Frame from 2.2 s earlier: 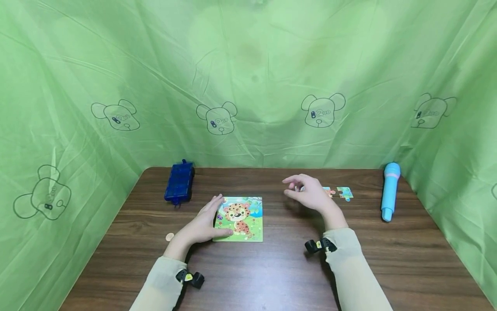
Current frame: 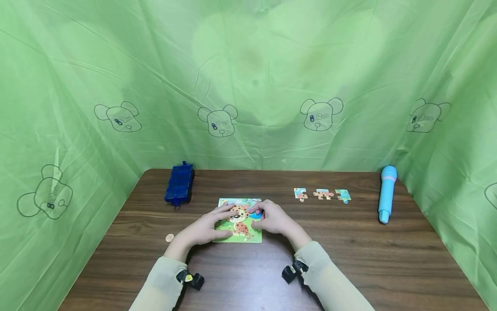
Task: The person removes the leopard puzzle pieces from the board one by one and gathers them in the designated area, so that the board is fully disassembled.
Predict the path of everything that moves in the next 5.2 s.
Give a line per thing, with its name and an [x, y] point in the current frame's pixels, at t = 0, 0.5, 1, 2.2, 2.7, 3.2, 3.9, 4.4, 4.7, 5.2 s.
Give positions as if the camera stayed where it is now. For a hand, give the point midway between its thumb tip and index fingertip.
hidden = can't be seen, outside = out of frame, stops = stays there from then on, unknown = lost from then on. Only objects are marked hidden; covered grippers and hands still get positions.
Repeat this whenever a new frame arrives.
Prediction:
blue and green puzzle piece with paw: [253, 219] [253, 218] [254, 218] [253, 217] [253, 216] [253, 217] [252, 213] [253, 210] [253, 210] [262, 204]
right hand: [250, 222] [250, 223] [250, 223] [251, 220] [252, 220] [252, 221] [252, 216] [255, 211] [256, 210] [267, 200]

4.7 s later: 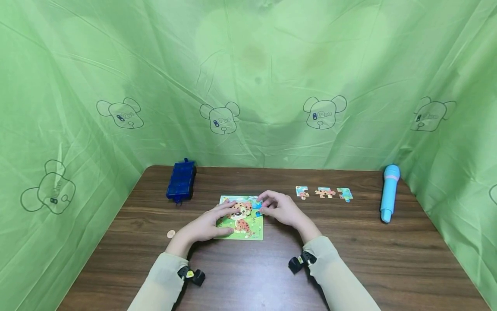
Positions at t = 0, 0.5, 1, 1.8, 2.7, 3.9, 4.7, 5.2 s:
blue and green puzzle piece with paw: [255, 207] [263, 202] [317, 190] [351, 210] [351, 213] stops
right hand: [258, 207] [268, 198] [324, 189] [360, 210] [359, 215] [355, 208] [279, 203] [252, 205]

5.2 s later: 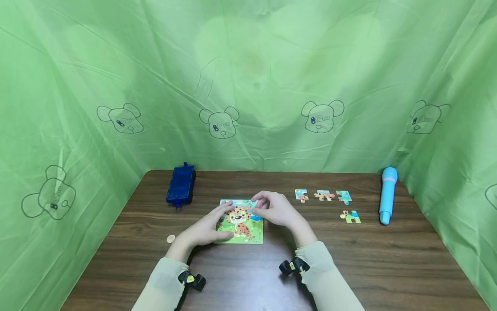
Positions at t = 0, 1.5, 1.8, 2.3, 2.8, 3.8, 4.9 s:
leopard face puzzle piece: [240, 219] [239, 219] [239, 218] [239, 217] [240, 215] [241, 215] [247, 213]
right hand: [251, 208] [242, 221] [242, 222] [242, 222] [242, 221] [242, 221] [251, 209]

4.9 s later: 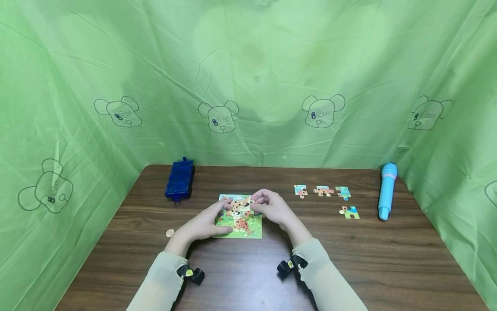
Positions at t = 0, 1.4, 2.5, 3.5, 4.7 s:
leopard face puzzle piece: [246, 208] [304, 192] [327, 205] [327, 211] hidden
right hand: [250, 205] [308, 189] [331, 203] [331, 207] [296, 206]

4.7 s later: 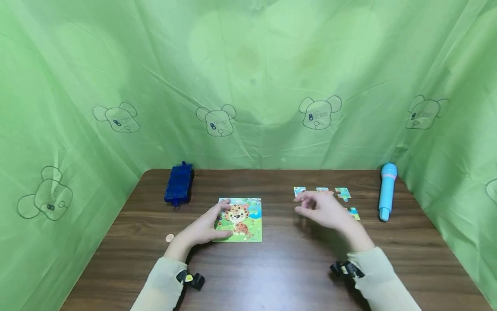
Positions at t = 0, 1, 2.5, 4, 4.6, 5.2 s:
green puzzle piece with purple spot: [225, 219] [224, 218] [226, 216] [298, 198] [305, 209] [304, 210]
right hand: [295, 208] [228, 217] [231, 217] [302, 197] [309, 207] [308, 209]

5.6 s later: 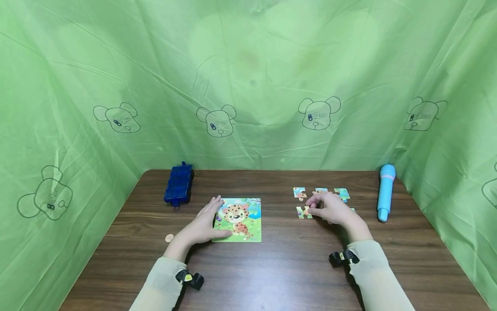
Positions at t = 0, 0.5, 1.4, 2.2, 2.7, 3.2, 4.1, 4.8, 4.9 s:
green corner puzzle piece with leopard tail: [252, 232] [252, 232] [252, 232] [251, 232] [252, 231] [252, 228] [271, 214] [322, 212] [328, 212]
right hand: [308, 210] [308, 211] [255, 226] [250, 230] [250, 230] [251, 227] [272, 209] [324, 205] [331, 206]

